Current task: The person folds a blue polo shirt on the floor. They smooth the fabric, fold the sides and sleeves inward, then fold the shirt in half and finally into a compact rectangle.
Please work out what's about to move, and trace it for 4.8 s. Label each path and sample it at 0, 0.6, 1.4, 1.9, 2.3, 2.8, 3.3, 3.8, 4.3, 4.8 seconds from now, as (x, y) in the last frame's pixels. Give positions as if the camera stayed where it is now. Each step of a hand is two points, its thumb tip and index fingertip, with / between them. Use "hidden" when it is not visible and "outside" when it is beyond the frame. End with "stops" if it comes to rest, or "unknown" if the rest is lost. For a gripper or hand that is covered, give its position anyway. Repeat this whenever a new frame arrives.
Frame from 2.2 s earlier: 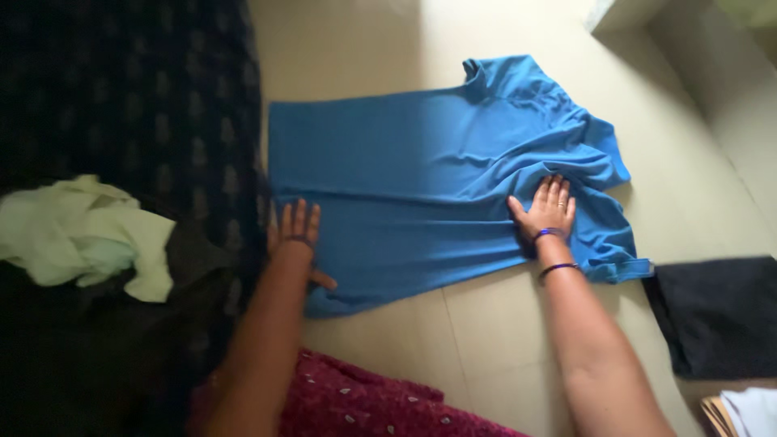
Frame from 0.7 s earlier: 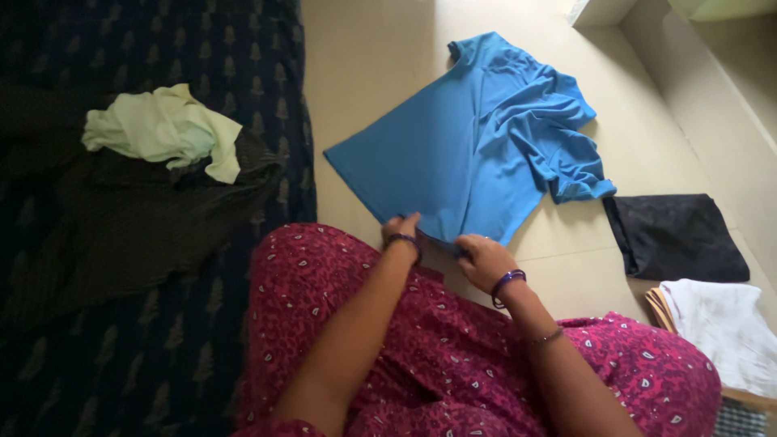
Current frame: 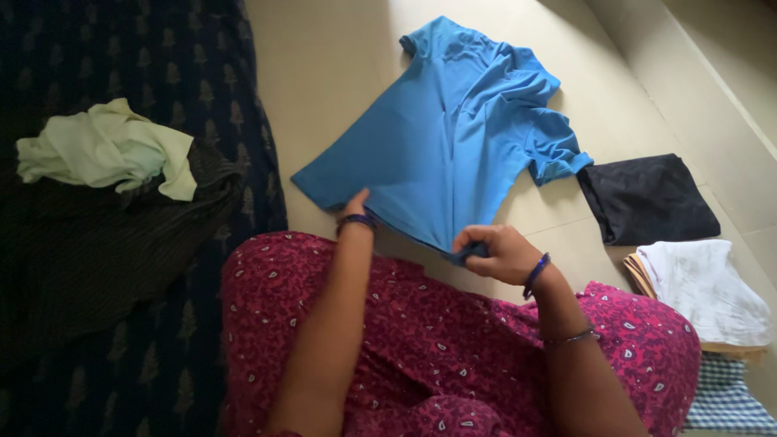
blue polo shirt: (452, 136) (477, 165) (503, 163) (495, 161) (530, 160) (531, 78) (551, 29) (499, 87) outside (453, 126)
left hand: (365, 186)/(362, 195) (361, 161)/(357, 159) (438, 211)/(444, 200) (383, 190)/(380, 186) (362, 192)/(365, 189) outside outside outside outside (308, 200)/(315, 197)
right hand: (469, 262)/(457, 252) (471, 253)/(458, 249) (497, 200)/(493, 228) (617, 189)/(569, 205) (765, 203)/(686, 215) outside outside outside outside (549, 240)/(555, 250)

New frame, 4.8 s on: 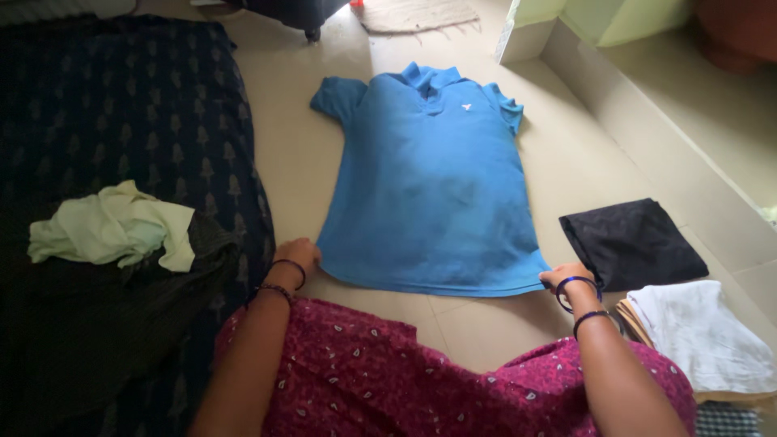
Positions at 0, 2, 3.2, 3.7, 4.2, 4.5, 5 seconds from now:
blue polo shirt: (431, 182) (444, 193) (429, 197) (428, 199) stops
left hand: (309, 263)/(315, 260) (330, 267)/(336, 260) (325, 284)/(326, 239) (327, 307)/(326, 235) (340, 303)/(348, 249) (353, 267)/(345, 236) (344, 285)/(343, 230)
right hand: (540, 275)/(548, 284) (566, 194)/(571, 194) (338, 259)/(352, 232) (444, 243)/(469, 228) (524, 256)/(560, 255) (526, 261)/(561, 258) (376, 242)/(382, 220)

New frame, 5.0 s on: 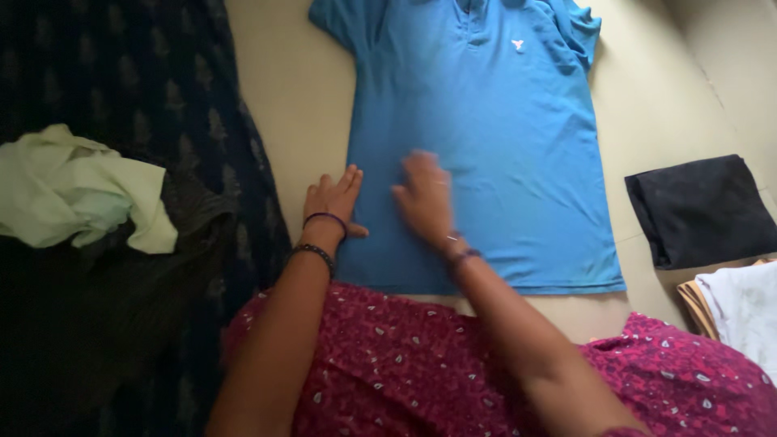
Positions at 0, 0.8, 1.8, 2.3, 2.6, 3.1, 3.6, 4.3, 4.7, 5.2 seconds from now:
left hand: (360, 239)/(358, 171) (358, 246)/(353, 171) (353, 257)/(351, 170) (370, 264)/(380, 190) (373, 283)/(375, 191) (371, 287)/(375, 192) (365, 289)/(372, 195) (374, 285)/(366, 195) (369, 287)/(366, 193) (365, 287)/(363, 195)
right hand: (400, 190)/(409, 161) (540, 175)/(568, 159) (505, 189)/(533, 171) (390, 228)/(406, 194) (477, 211)/(508, 189) (533, 203)/(570, 191) (447, 189)/(462, 159) (406, 206)/(410, 168) (524, 137)/(548, 116) (447, 160)/(454, 127)

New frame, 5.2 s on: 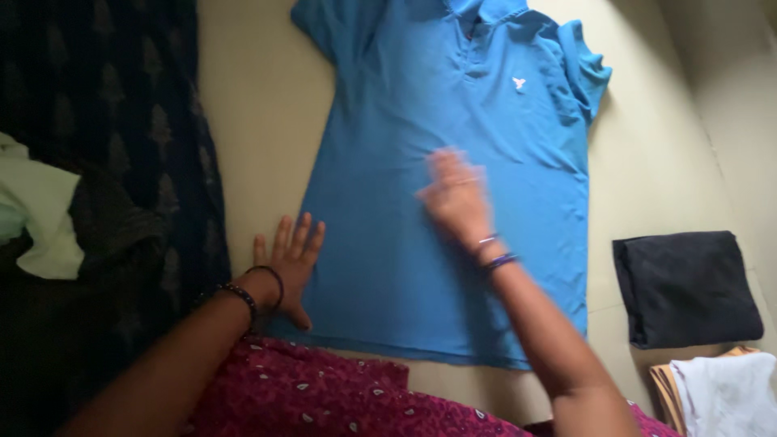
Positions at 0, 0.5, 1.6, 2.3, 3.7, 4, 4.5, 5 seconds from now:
left hand: (302, 335)/(320, 224) (303, 333)/(322, 223) (319, 327)/(322, 227) (315, 324)/(322, 225) (314, 326)/(320, 221) (319, 323)/(321, 220) (312, 327)/(318, 218) (311, 325)/(316, 217)
right hand: (425, 195)/(439, 160) (358, 224)/(361, 183) (467, 107)/(491, 84) (346, 117)/(353, 77) (539, 184)/(571, 172) (350, 228)/(368, 191) (551, 217)/(586, 214) (386, 241)/(408, 211)

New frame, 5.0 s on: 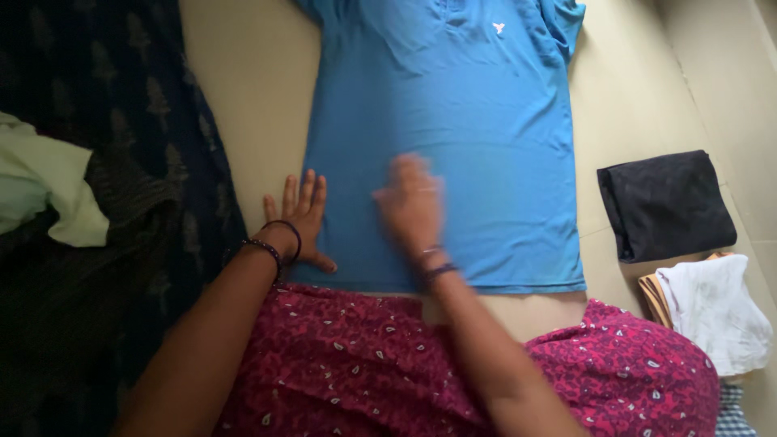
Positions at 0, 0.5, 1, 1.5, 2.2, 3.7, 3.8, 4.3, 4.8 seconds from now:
blue polo shirt: (443, 127) (441, 128) (439, 128) (428, 141) (448, 145) (451, 140) (450, 136) (454, 138) (449, 132)
left hand: (330, 277)/(320, 177) (327, 277)/(322, 178) (326, 282)/(323, 177) (326, 281)/(323, 178) (322, 284)/(326, 181) (317, 292)/(325, 191) stops
right hand: (388, 195)/(406, 163) (380, 219)/(401, 187) (532, 209)/(571, 212) (415, 215)/(433, 187) (361, 226)/(369, 188) (358, 205)/(364, 163) (416, 163)/(428, 129) (360, 208)/(359, 169) (472, 90)/(495, 64)

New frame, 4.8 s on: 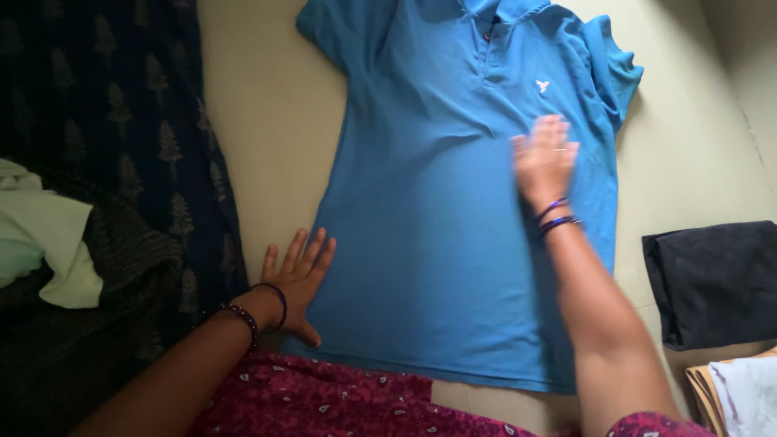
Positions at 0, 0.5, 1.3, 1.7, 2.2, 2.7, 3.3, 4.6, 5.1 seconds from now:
blue polo shirt: (474, 188) (479, 190) (475, 197) (478, 192) (484, 186) (497, 196) (508, 209) (499, 250) (498, 248)
left hand: (312, 352)/(332, 241) (312, 352)/(330, 240) (312, 351)/(338, 236) (310, 306)/(343, 231) (329, 256)/(300, 249) (327, 274)/(321, 246) (327, 269)/(311, 241) (481, 379)/(447, 311) (478, 377)/(449, 306)
right hand: (504, 140)/(533, 114) (410, 154)/(416, 118) (543, 211)/(574, 188) (570, 256)/(611, 230) (582, 342)/(602, 334) (606, 323)/(610, 317) (670, 338)/(680, 333) (505, 401)/(516, 395) (498, 409)/(505, 402)

